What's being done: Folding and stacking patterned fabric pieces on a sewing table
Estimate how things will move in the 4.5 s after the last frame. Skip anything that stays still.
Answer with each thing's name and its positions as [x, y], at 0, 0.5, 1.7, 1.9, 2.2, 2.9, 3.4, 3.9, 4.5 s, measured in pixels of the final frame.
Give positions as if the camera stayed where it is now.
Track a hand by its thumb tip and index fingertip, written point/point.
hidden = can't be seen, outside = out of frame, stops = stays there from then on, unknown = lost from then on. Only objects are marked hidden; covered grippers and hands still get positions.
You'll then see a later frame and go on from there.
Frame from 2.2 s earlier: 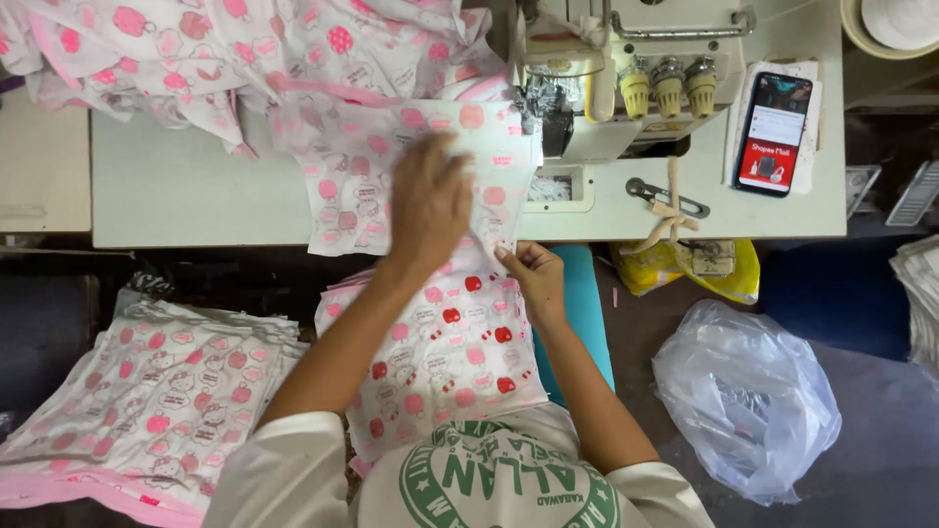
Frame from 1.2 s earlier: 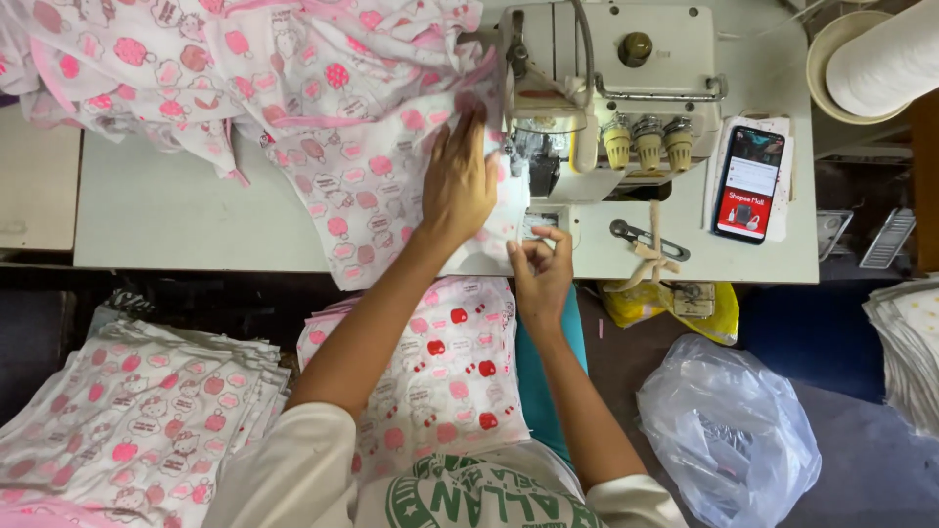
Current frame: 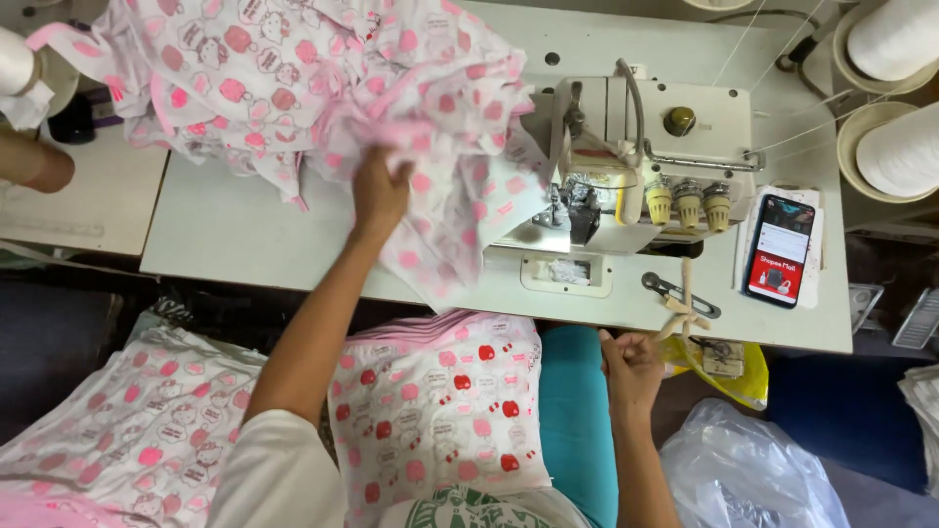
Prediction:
white fabric piece with pink prints and pink trim: [433, 176] hidden [429, 230] stops
white fabric piece with red apple prints and pink trim: [437, 411] [437, 411] [433, 427] [435, 429] [446, 439] [460, 434] [418, 515] [472, 486] [488, 330]
right hand: [607, 331]/[618, 349] [586, 370]/[595, 377] [517, 335]/[519, 331] [512, 343]/[516, 338] [522, 356]/[524, 347] [501, 447]/[512, 456] [536, 500]/[557, 494] [621, 445]/[628, 446] [570, 347]/[581, 335]

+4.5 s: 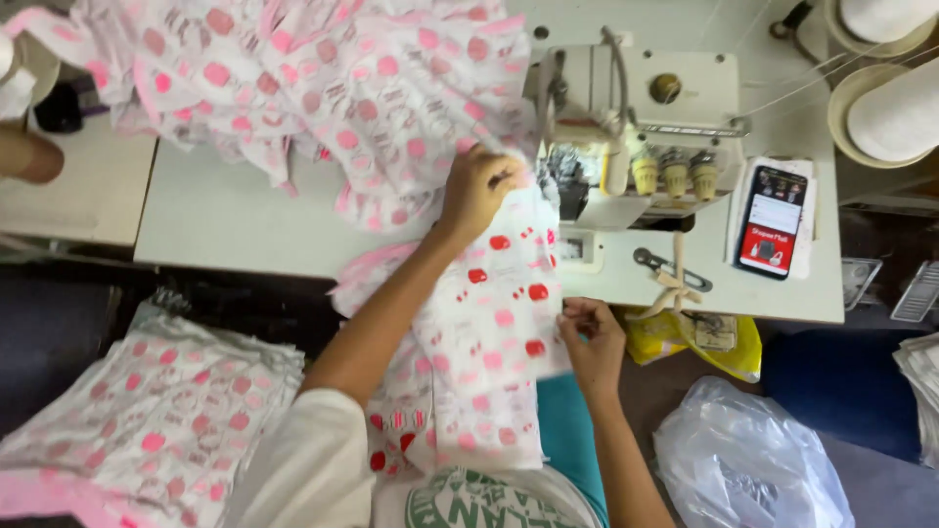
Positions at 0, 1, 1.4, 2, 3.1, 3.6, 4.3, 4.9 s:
white fabric piece with red apple prints and pink trim: [477, 293] [491, 249] [497, 217] [437, 214] [450, 147] [424, 118] [434, 152] [434, 152]
white fabric piece with pink prints and pink trim: [477, 422] [477, 422] [477, 422] [477, 422] [477, 422] [477, 422] [448, 379] [445, 385]
left hand: [524, 173]/[518, 161] [554, 217]/[557, 197] [507, 162]/[504, 139] [465, 210]/[464, 184] [506, 89]/[490, 49] [357, 102]/[355, 91] [485, 316]/[485, 307] [506, 348]/[503, 349]
right hand: [562, 316]/[573, 304] [570, 254]/[563, 261] [537, 240]/[537, 256] [514, 289]/[519, 303] [548, 216]/[558, 253] [608, 324]/[607, 348] [504, 428]/[500, 421] [527, 315]/[532, 311]

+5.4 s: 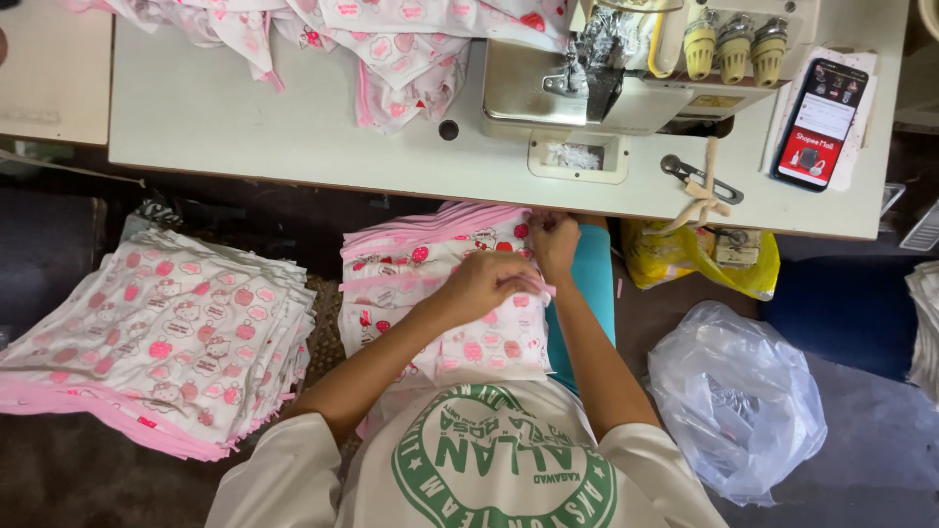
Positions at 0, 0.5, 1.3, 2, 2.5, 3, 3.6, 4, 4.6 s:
white fabric piece with pink prints and pink trim: [448, 311] [460, 302] [448, 291] [464, 253] [539, 240] [471, 198] [477, 170] [483, 142] [426, 98]
left hand: [539, 288]/[537, 283] [526, 234]/[518, 225] [454, 188]/[447, 186] [305, 193]/[291, 186] [421, 184]/[410, 165] [541, 56]/[543, 37] [590, 114]/[587, 84] [537, 36]/[533, 7] [507, 118]/[501, 62]
right hand: [532, 219]/[538, 222] [535, 240]/[542, 232] [520, 349]/[539, 354] [611, 320]/[626, 322] [667, 315]/[684, 308] [575, 232]/[595, 210] [591, 159]/[585, 163] [557, 149]/[557, 164] [534, 202]/[534, 206]

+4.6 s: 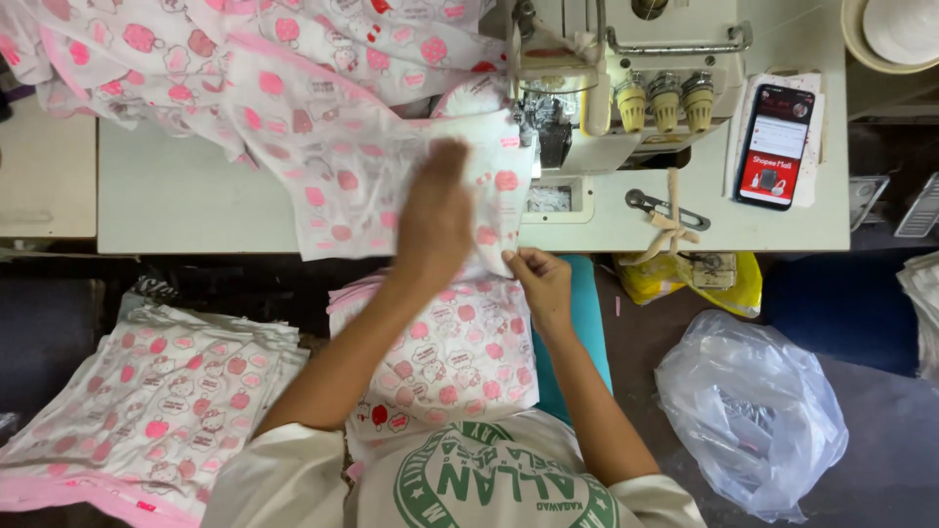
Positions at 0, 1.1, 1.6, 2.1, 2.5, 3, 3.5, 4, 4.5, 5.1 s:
white fabric piece with pink prints and pink trim: [389, 169] [374, 121] [390, 33] [409, 108] stops
white fabric piece with pink prints and pink trim: [448, 352] [448, 352] [448, 352] [448, 352] [432, 352] [427, 361] [430, 367] [430, 366] [447, 354] [408, 372]
left hand: [460, 189]/[447, 140] [411, 59]/[385, 14] outside [416, 204]/[417, 209] [491, 271]/[488, 259] [494, 345]/[496, 336] [492, 311]/[488, 304] [497, 297]/[491, 293] [471, 254]/[466, 255] [384, 296]/[376, 292]
right hand: [504, 254]/[505, 257] [567, 221]/[574, 255] [577, 285]/[585, 315] [532, 327]/[544, 347] [525, 334]/[523, 340] [501, 266]/[508, 267] [502, 287]/[508, 284] [504, 290]/[503, 282] [493, 315]/[513, 289] [486, 401]/[485, 403]

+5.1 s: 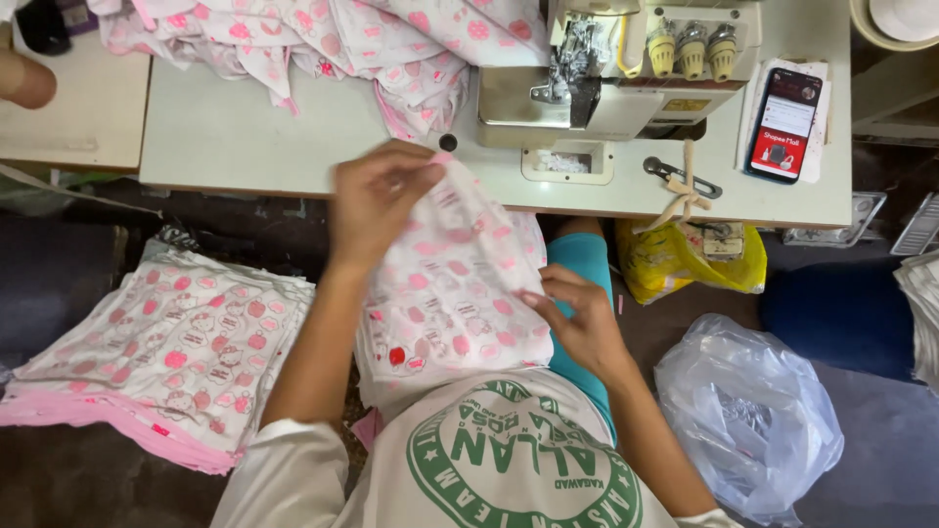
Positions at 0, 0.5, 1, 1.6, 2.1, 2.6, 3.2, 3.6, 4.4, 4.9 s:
white fabric piece with pink prints and pink trim: [455, 264] [458, 216] [470, 90] [483, 98] [508, 89] [492, 103] [462, 65] [451, 38] outside outside
left hand: [448, 173]/[439, 170] [383, 150]/[370, 139] [446, 58]/[430, 45] [560, 107]/[560, 91] [541, 74]/[546, 59] [434, 132]/[428, 98] [543, 98]/[533, 60] [539, 28]/outside [400, 12]/outside outside
right hand: [524, 299]/[522, 303] [579, 254]/[581, 247] [583, 255]/[608, 249] [547, 159]/[546, 159] [559, 162]/[563, 162] [539, 159]/[541, 158] [536, 193]/[539, 197] [557, 113]/[563, 135] [575, 144]/[581, 165] [579, 135]/[585, 165]

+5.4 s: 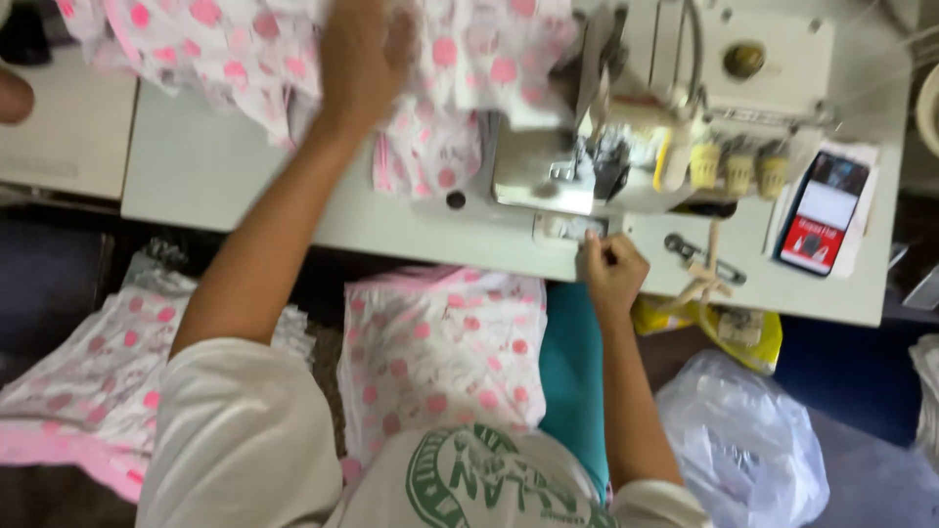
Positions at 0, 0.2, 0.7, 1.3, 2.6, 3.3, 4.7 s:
white fabric piece with pink prints and pink trim: [443, 359] [443, 359] [445, 363] [432, 389] [439, 471] [480, 469] [497, 227]
right hand: [594, 234]/[601, 265] [573, 273]/[575, 296] [507, 400]/[504, 383] [521, 278]/[529, 275] [503, 487]/[522, 480] [615, 432]/[612, 422] [574, 256]/[589, 243]

